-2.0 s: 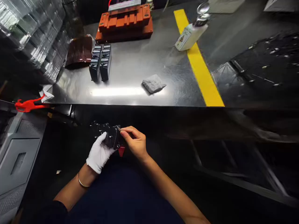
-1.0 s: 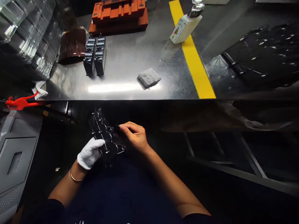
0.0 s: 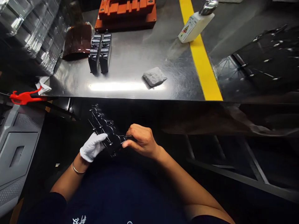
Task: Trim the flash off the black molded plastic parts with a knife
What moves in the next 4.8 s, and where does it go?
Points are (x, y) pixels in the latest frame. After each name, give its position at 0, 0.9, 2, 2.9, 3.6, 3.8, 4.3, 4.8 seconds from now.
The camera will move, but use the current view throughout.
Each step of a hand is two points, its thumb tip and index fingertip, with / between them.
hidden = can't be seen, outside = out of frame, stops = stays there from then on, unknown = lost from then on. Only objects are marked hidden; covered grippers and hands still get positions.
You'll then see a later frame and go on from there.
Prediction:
black molded plastic part: (107, 132) (105, 132) (115, 125) (99, 128) (102, 130) (102, 129) (101, 129) (104, 130)
slim trimming knife: (126, 137) (127, 141) (147, 124) (124, 119) (123, 135) (122, 133) (122, 135) (122, 131)
left hand: (107, 134)/(109, 125) (107, 137)/(110, 128) (104, 132)/(107, 130) (100, 130)/(103, 125) (103, 132)/(108, 128) (103, 130)/(108, 127) (103, 132)/(107, 127) (105, 131)/(109, 126)
right hand: (121, 144)/(128, 141) (121, 152)/(131, 146) (133, 131)/(133, 119) (123, 124)/(124, 127) (116, 144)/(127, 140) (117, 140)/(125, 138) (116, 144)/(128, 139) (117, 137)/(126, 138)

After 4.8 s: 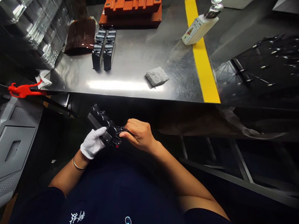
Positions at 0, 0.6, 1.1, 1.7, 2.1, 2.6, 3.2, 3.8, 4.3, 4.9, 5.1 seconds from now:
black molded plastic part: (105, 126) (109, 129) (105, 123) (103, 123) (108, 125) (106, 125) (105, 126) (98, 124) (90, 125) stops
slim trimming knife: (123, 128) (140, 120) (126, 120) (121, 124) (123, 124) (123, 126) (124, 126) (124, 124) (122, 131) (124, 131) (134, 130)
left hand: (106, 127)/(110, 122) (103, 127)/(110, 123) (98, 121)/(103, 115) (101, 126)/(107, 116) (103, 124)/(107, 120) (103, 126)/(111, 117) (107, 127)/(112, 122) (104, 132)/(102, 132) (104, 131)/(100, 120) (107, 135)/(102, 123) (107, 132)/(103, 125)
right hand: (119, 133)/(127, 135) (124, 125)/(132, 130) (129, 119)/(131, 132) (121, 123)/(115, 127) (126, 122)/(120, 126) (123, 128)/(120, 131) (125, 127)/(120, 129) (127, 120)/(122, 125) (123, 132)/(125, 143) (124, 131)/(125, 140) (123, 124)/(121, 126)

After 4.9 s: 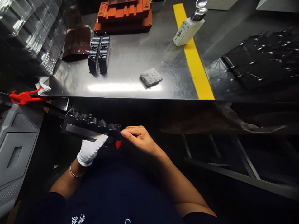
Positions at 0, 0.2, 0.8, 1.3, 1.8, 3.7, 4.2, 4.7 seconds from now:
black molded plastic part: (91, 128) (90, 127) (93, 126) (103, 127) (106, 129) (114, 136) (109, 139) (112, 144)
slim trimming knife: (121, 132) (132, 130) (136, 132) (140, 132) (141, 125) (125, 122) (125, 127) (126, 124)
left hand: (106, 137)/(100, 126) (106, 134)/(102, 128) (106, 130)/(105, 130) (109, 130)/(112, 127) (110, 130)/(112, 130) (114, 123)/(110, 128) (111, 125)/(105, 131) (115, 131)/(109, 136)
right hand: (121, 132)/(123, 141) (121, 126)/(119, 128) (121, 129)/(120, 132) (123, 147)/(127, 141) (119, 144)/(130, 137) (117, 124)/(114, 125) (119, 128)/(115, 128) (119, 124)/(117, 125)

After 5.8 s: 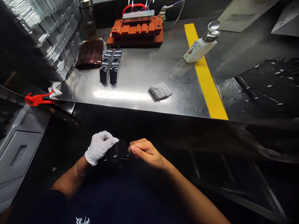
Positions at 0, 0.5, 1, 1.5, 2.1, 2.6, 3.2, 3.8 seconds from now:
black molded plastic part: (117, 153) (115, 150) (114, 154) (114, 151) (115, 148) (114, 146) (114, 146) (118, 145)
slim trimming knife: (130, 149) (128, 145) (130, 152) (137, 147) (138, 145) (145, 143) (141, 147) (130, 147)
left hand: (118, 136)/(111, 142) (116, 135)/(110, 141) (117, 140)/(111, 143) (116, 136)/(110, 141) (114, 133)/(110, 140) (112, 128)/(110, 139) (113, 129)/(110, 139) (115, 132)/(112, 139)
right hand: (131, 147)/(135, 160) (129, 145)/(130, 154) (130, 156)/(131, 160) (122, 155)/(135, 158) (124, 150)/(134, 153) (131, 138)/(130, 142) (128, 142)/(128, 149) (130, 148)/(133, 160)

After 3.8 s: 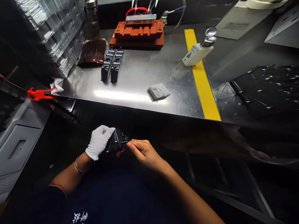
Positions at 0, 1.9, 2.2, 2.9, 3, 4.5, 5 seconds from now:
black molded plastic part: (116, 141) (124, 65) stops
black molded plastic part: hidden (283, 83) (275, 93) (130, 117) (130, 117) (124, 119) (124, 119)
slim trimming knife: (127, 142) (286, 62) (297, 101) (162, 108) (163, 99) (229, 59) (160, 97)
folded gray cloth: (159, 92) (159, 92) (159, 92) (159, 92) (157, 92) (229, 29) (145, 93)
right hand: (127, 143)/(130, 155) (259, 68)/(273, 62) (289, 100)/(289, 99) (147, 107)/(148, 97) (151, 102)/(154, 91) (238, 20)/(217, 43) (147, 95)/(144, 93)

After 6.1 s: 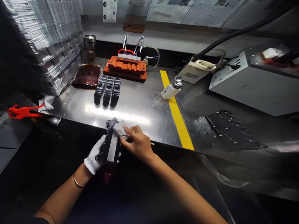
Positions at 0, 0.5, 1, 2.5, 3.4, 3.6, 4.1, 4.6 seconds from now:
slim trimming knife: (140, 140) (135, 135) (137, 128) (143, 132) (143, 140) (137, 138) (142, 136) (142, 133)
folded gray cloth: (121, 129) (119, 123) (124, 119) (145, 117) stops
left hand: (106, 135)/(118, 141) (105, 134)/(116, 139) (104, 134)/(115, 139) (111, 145)/(109, 133) (112, 146)/(110, 134) (111, 145)/(109, 133) (111, 145)/(108, 132) (110, 145)/(107, 132)
right hand: (124, 132)/(123, 123) (118, 133)/(118, 123) (123, 128)/(125, 120) (123, 125)/(126, 129) (124, 137)/(127, 141) stops

